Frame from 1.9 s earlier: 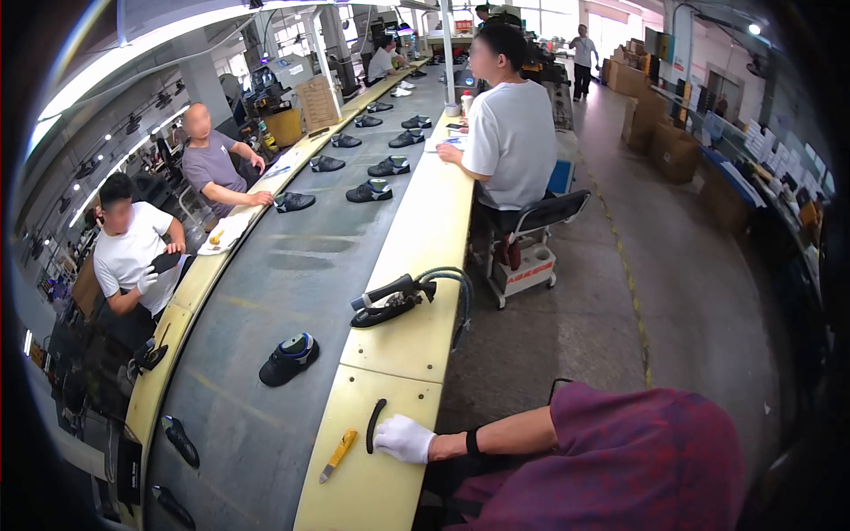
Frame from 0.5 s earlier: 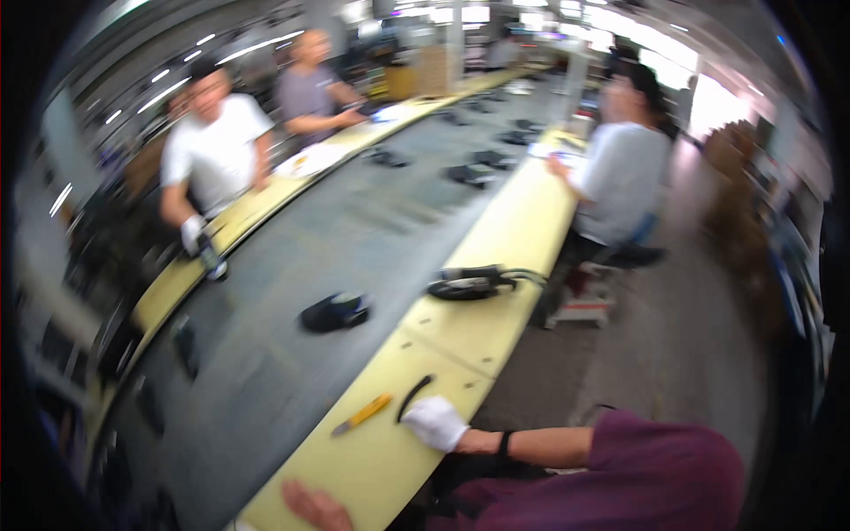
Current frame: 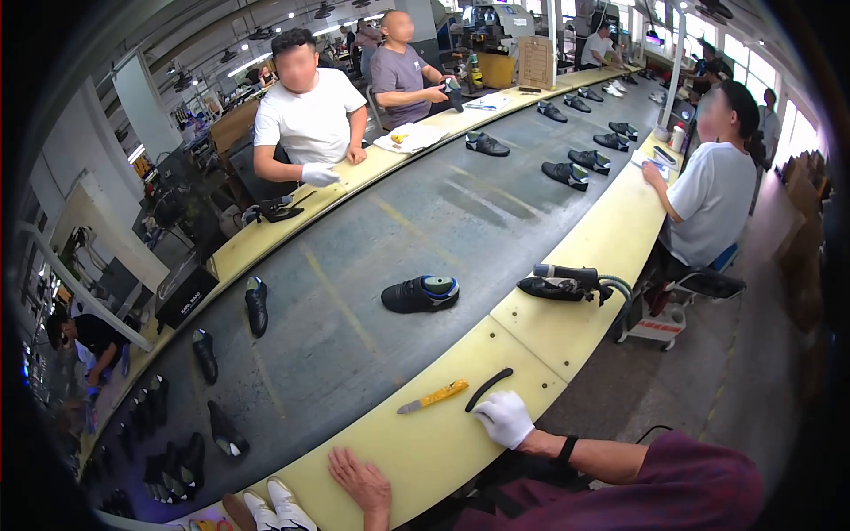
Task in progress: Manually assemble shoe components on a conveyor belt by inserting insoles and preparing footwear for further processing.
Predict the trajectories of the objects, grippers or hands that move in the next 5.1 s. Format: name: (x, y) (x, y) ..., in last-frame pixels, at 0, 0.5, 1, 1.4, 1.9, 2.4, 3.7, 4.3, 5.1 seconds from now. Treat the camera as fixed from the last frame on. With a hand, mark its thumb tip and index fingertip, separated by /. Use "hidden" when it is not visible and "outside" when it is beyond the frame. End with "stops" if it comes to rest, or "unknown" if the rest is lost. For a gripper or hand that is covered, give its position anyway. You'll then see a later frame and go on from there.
black sneaker with strap: (420, 295) (420, 295) (420, 295) (420, 295) (420, 295) (420, 295) (375, 351) (421, 435) (458, 443)
left hand: (370, 465)/(345, 451) (369, 464)/(344, 450) (369, 464)/(345, 450) (370, 464)/(346, 451) (372, 463)/(347, 449) (371, 462)/(346, 450) (374, 462)/(352, 450) (389, 480)/(351, 457) (443, 462)/(430, 428)

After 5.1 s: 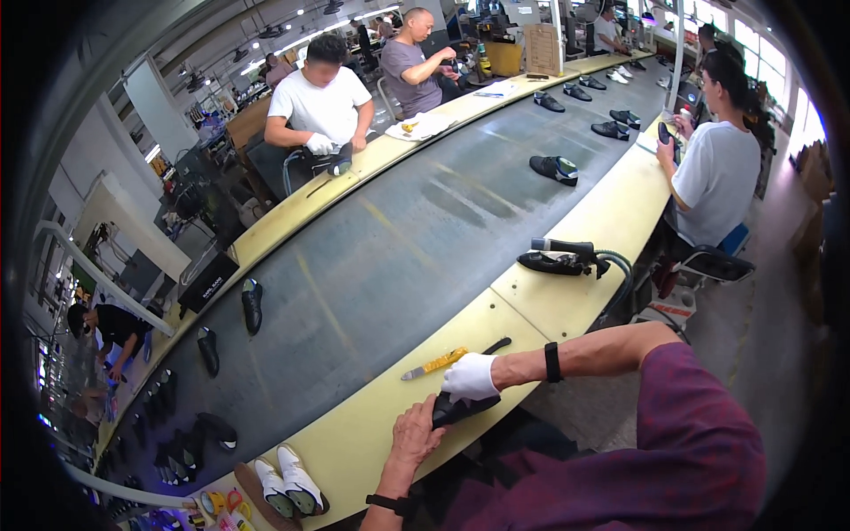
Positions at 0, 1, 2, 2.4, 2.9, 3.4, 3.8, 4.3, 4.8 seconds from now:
small black steam iron with hose: (556, 258) (556, 258) (556, 258) (551, 264) (490, 340) (456, 381) (467, 383) (477, 387) (475, 386)
left hand: (443, 431)/(431, 396) (448, 423)/(432, 391) (442, 421)/(434, 385) (446, 427)/(429, 392) (440, 428)/(426, 415) (445, 444)/(421, 418) (451, 449)/(424, 423) (455, 450)/(425, 425) (466, 454)/(432, 429)
right hand: (461, 401)/(457, 391) (457, 398)/(444, 389) (517, 261)/(519, 255) (525, 277)/(530, 261) (482, 346)/(494, 333) (444, 401)/(456, 386) (449, 409)/(464, 389) stops

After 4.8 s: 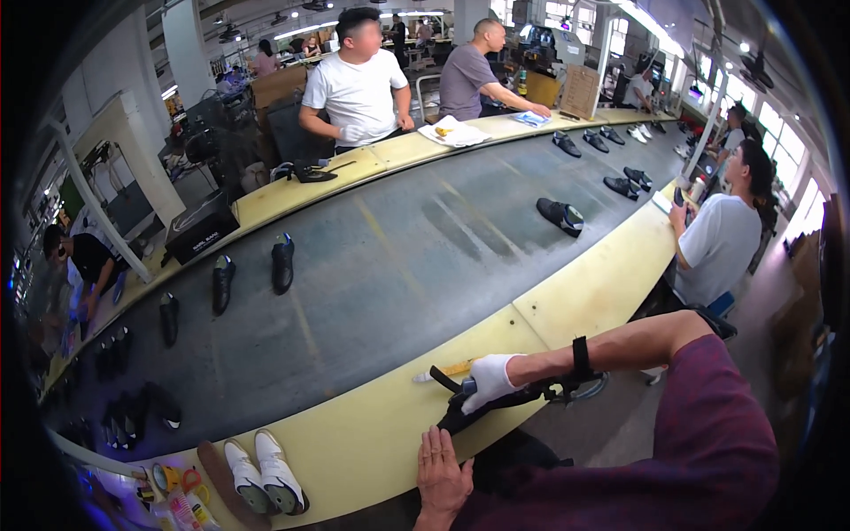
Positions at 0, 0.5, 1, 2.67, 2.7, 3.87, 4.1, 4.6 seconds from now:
black sneaker with strap: (465, 409) (465, 409) (465, 409) (465, 409) (465, 409) (465, 409) (465, 409) (484, 388)
small black steam iron with hose: (505, 390) (494, 375) (483, 392) (485, 389) (484, 386) (481, 382) (484, 379) (568, 299)
left hand: (470, 461)/(441, 432) (455, 460)/(427, 432) (443, 470)/(418, 447) (441, 477)/(424, 454) (442, 476)/(425, 454) (423, 461)/(403, 440) (426, 454)/(407, 432) (463, 410)/(440, 397)
right hand: (463, 414)/(478, 398) (467, 377)/(488, 370) (458, 408)/(476, 393) (450, 414)/(466, 400) (449, 414)/(465, 400) (449, 410)/(459, 397) (450, 409)/(459, 392) (542, 289)/(551, 282)

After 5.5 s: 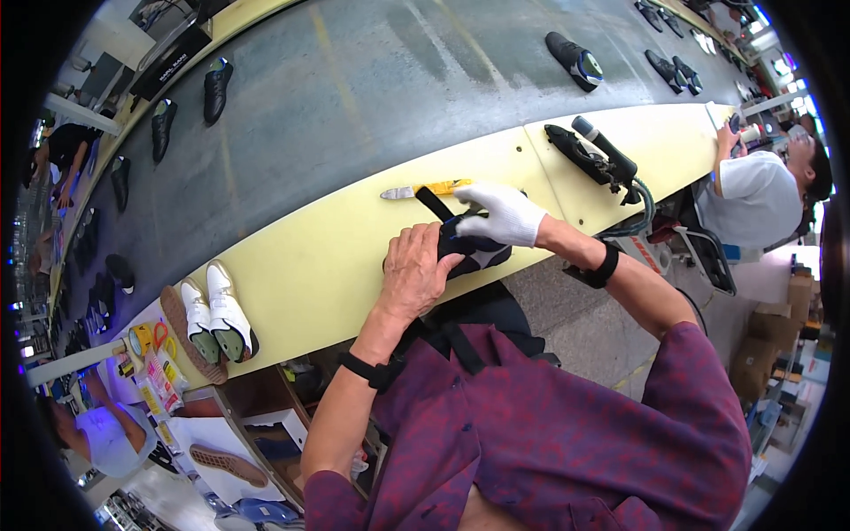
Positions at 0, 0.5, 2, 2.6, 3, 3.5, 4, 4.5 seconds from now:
black sneaker with strap: (460, 247) (454, 252) (451, 255) (459, 244) (464, 237) (474, 230) stops
small black steam iron with hose: (590, 153) (590, 153) (590, 153) (590, 153) (590, 153) (586, 155) (523, 235) (536, 235)
left hand: (455, 256)/(434, 227) (461, 267)/(447, 230) (439, 214)/(431, 224) (444, 207)/(442, 204) (440, 236)/(424, 212) (430, 274)/(421, 240) (429, 276)/(419, 249) (429, 294)/(414, 264)
right hand: (457, 229)/(456, 198) (423, 208)/(433, 207) (470, 249)/(462, 230) (466, 243)/(473, 226) (511, 232)/(513, 211) (571, 143)/(581, 126) (469, 247)/(493, 228) (476, 247)/(508, 236)

